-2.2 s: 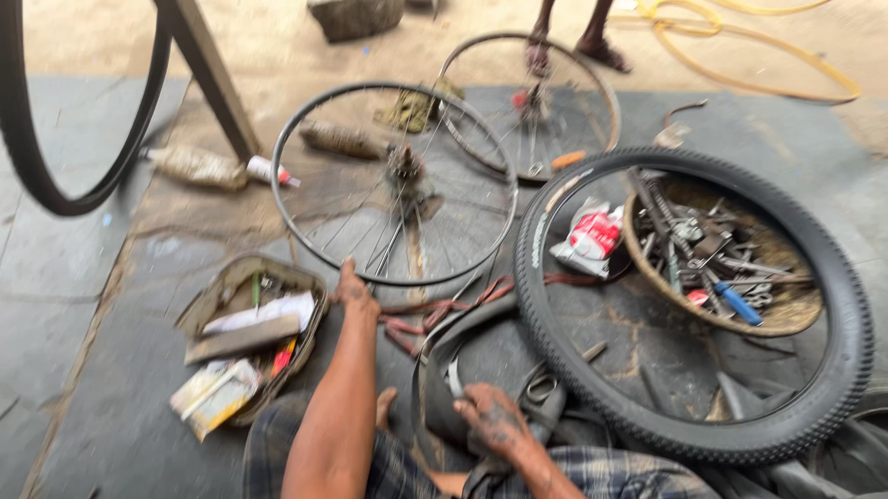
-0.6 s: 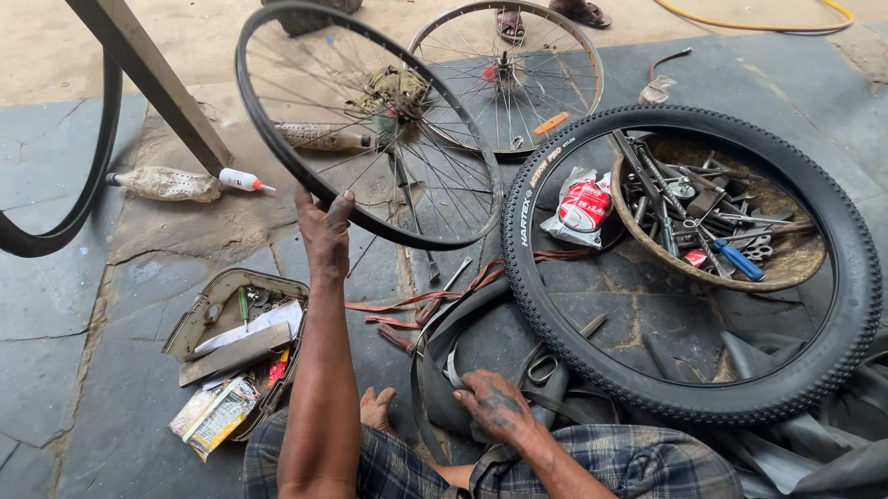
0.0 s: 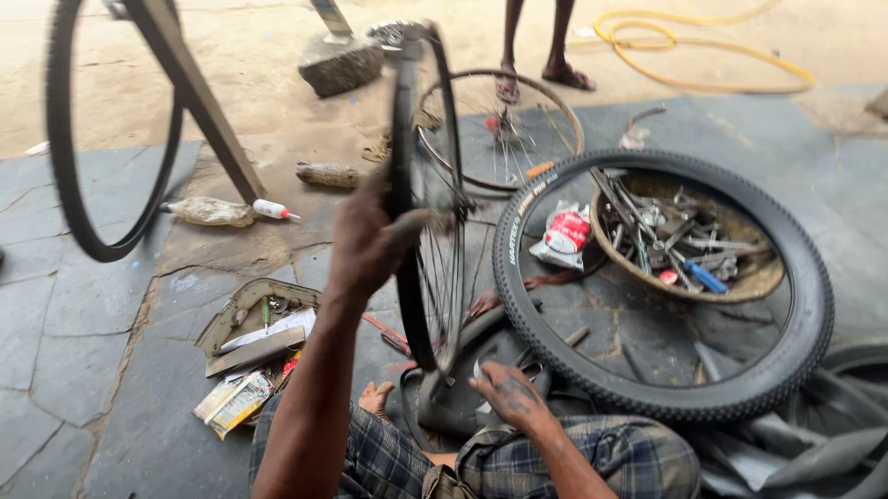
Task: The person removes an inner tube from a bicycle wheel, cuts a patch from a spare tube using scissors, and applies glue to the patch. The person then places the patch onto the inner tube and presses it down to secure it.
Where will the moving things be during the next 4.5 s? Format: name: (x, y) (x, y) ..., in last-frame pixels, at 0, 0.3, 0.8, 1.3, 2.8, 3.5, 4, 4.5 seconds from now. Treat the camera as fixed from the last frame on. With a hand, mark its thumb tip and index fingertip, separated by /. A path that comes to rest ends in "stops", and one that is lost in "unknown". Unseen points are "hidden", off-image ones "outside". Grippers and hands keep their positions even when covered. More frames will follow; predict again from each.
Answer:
dark-rimmed spoked bicycle wheel: (430, 205) (446, 228) (430, 263) (418, 290) (403, 236) (424, 227) (425, 217) (425, 218)
long black rubber strip: (481, 381) (492, 387) (492, 443) (503, 252) (442, 132) (481, 140) (512, 80) (520, 66)
left hand: (426, 218)/(400, 156) (435, 226)/(418, 165) (395, 339)/(370, 257) (376, 382)/(377, 325) (343, 189)/(352, 170) (422, 156)/(413, 120) (416, 135)/(408, 120) (421, 129)/(414, 114)
right hand: (472, 379)/(489, 384) (486, 380)/(490, 390) (488, 420)/(479, 380) (484, 174)/(478, 163) (399, 96)/(401, 88) (415, 92)/(410, 82) (523, 97)/(509, 75) (535, 63)/(523, 47)

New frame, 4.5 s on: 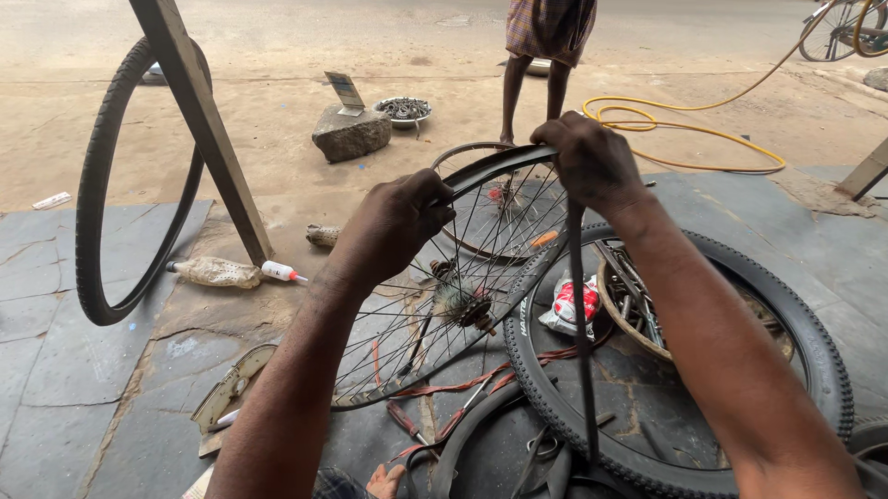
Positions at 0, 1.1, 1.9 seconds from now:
dark-rimmed spoked bicycle wheel: (451, 292) (462, 306) (508, 450)
long black rubber strip: (541, 157) (567, 182) (634, 75)
left hand: (454, 212)/(446, 198) (452, 268)/(452, 246) (244, 380)/(234, 327)
right hand: (549, 151)/(538, 137) (559, 151)/(555, 171) (588, 23)/(570, 62)

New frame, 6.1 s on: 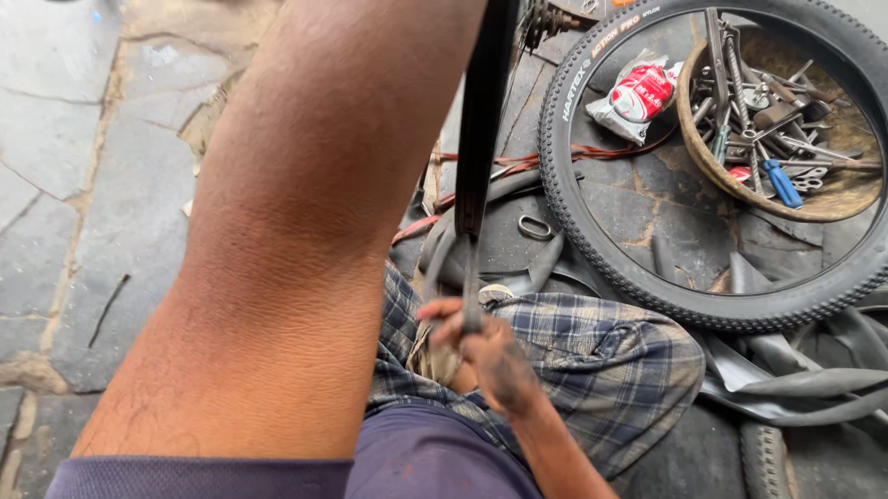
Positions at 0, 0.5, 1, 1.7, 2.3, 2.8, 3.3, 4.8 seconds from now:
dark-rimmed spoked bicycle wheel: hidden hidden hidden (533, 66) (547, 78) (549, 83) (552, 75) (540, 80)
long black rubber strip: (472, 270) (459, 290) (567, 87) (576, 112) (630, 20) outside outside outside
right hand: (453, 344)/(432, 334) (429, 327)/(405, 324) (566, 78)/(514, 74) (623, 152)/(569, 100) (646, 47)/outside (652, 1)/outside outside outside

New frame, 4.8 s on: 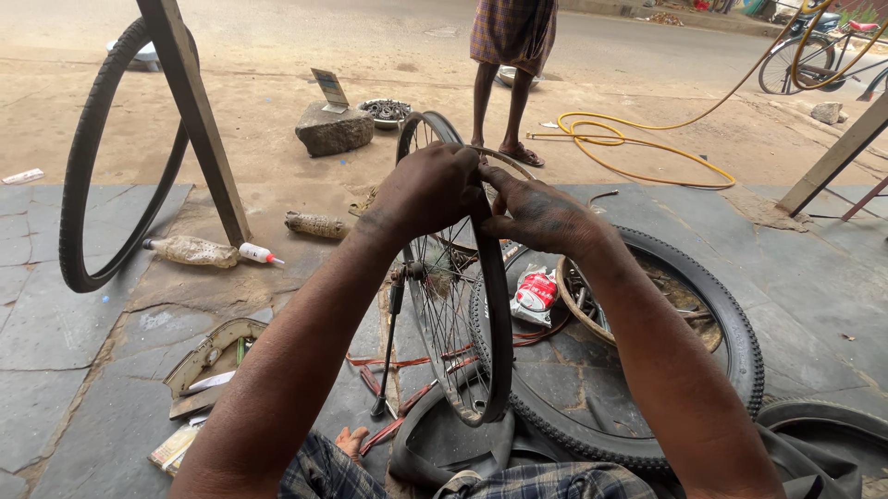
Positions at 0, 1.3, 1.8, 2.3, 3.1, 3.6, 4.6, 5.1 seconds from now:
dark-rimmed spoked bicycle wheel: (448, 274) (453, 273) (457, 273) (474, 274) (478, 276) (476, 276) (476, 273) (490, 264)
long black rubber strip: (484, 222) (479, 209) (490, 217) (512, 224) (523, 224) stops
left hand: (477, 188)/(466, 175) (467, 149)/(463, 152) (499, 170)/(482, 178) (514, 197)/(507, 194) (523, 173)/(515, 179) (520, 173)/(514, 180) (518, 188)/(505, 189) (520, 198)/(510, 199)
right hand: (480, 232)/(478, 163) (482, 232)/(472, 182) (487, 207)/(483, 186) (517, 190)/(509, 191) (529, 252)/(530, 250) (529, 252)/(528, 250) (522, 247)/(525, 245) (522, 242)/(523, 247)

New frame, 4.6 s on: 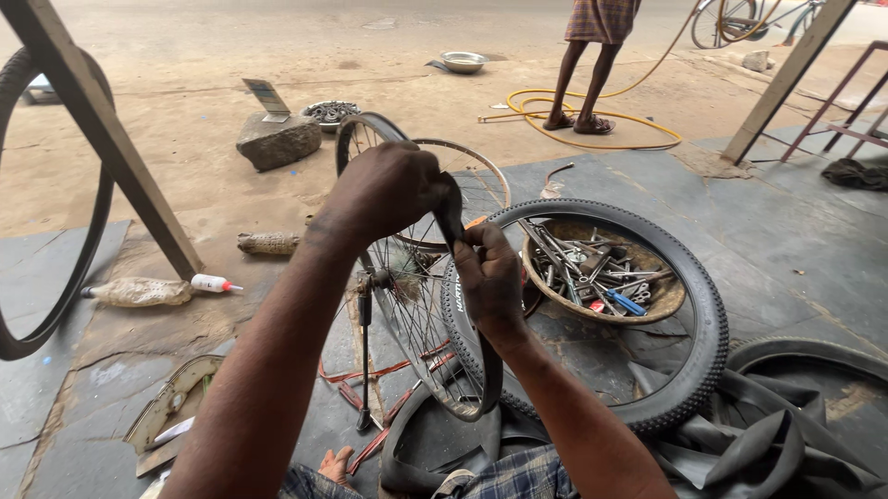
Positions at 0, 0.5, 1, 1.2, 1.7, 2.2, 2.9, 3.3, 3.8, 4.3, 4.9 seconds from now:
dark-rimmed spoked bicycle wheel: (413, 277) (423, 267) (421, 261) (419, 260) (411, 276) (354, 272) (261, 372) (273, 364) stops
long black rubber strip: (452, 222) (456, 221) (456, 233) (454, 227) (454, 226) (463, 372) (460, 463) (425, 443) (395, 426) outside (396, 498)
left hand: (442, 185)/(429, 187) (445, 194)/(436, 197) (467, 218)/(448, 207) (463, 210)/(449, 188) (439, 204)/(447, 177) (306, 189)/(312, 177) (75, 455)/(50, 455) (403, 434)/(397, 416) (386, 421)/(391, 427) outside outside
right hand: (457, 244)/(461, 241) (456, 239)/(458, 243) (458, 241)/(462, 243) (456, 240)/(460, 245) (460, 253)/(461, 252) (484, 294)/(479, 290) (467, 380)/(467, 378) (434, 419)/(433, 413) (411, 434)/(408, 423) (416, 466)/(413, 455) (406, 480)/(404, 465)

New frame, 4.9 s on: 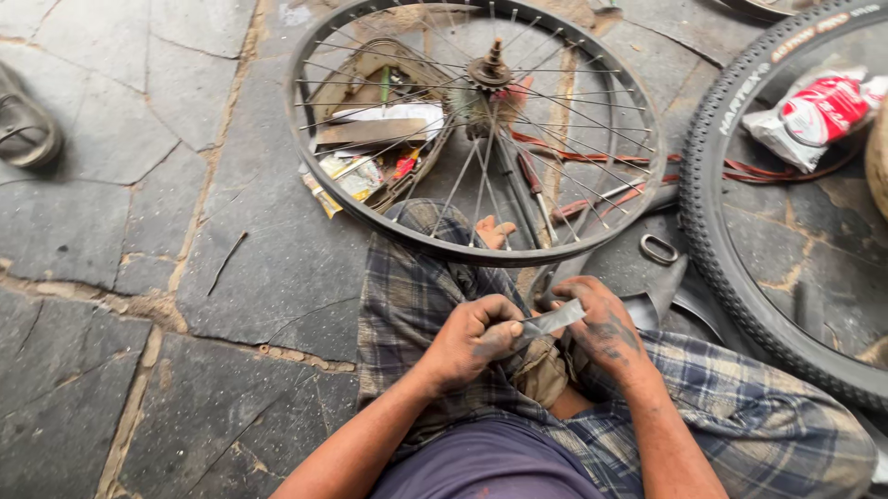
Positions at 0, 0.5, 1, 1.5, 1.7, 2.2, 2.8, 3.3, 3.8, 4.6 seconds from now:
long black rubber strip: (544, 323) (514, 308) (517, 310) (521, 308) (523, 314) (525, 321) (628, 335) (635, 312) (675, 291) (643, 309)
large metal scissors: (658, 251) (658, 251) (658, 251) (658, 241) (658, 237) (723, 275) (735, 320) (671, 363) (716, 377) (674, 370)
left hand: (521, 328)/(524, 332) (494, 310)/(499, 307) (494, 310)/(499, 308) (499, 310)/(506, 308) (504, 315)/(512, 312) (503, 317)/(509, 320) (601, 320)/(616, 330) (615, 313)/(645, 309) (634, 283)/(641, 285) (630, 290)/(629, 284)
right hand: (555, 307)/(557, 290) (540, 311)/(549, 293) (597, 257)/(614, 253) (611, 255)/(615, 240) (614, 259)/(619, 241) (766, 271)/(770, 243) (716, 325)/(732, 307) (630, 399)/(614, 373) (623, 415)/(597, 362) (589, 426)/(573, 389)

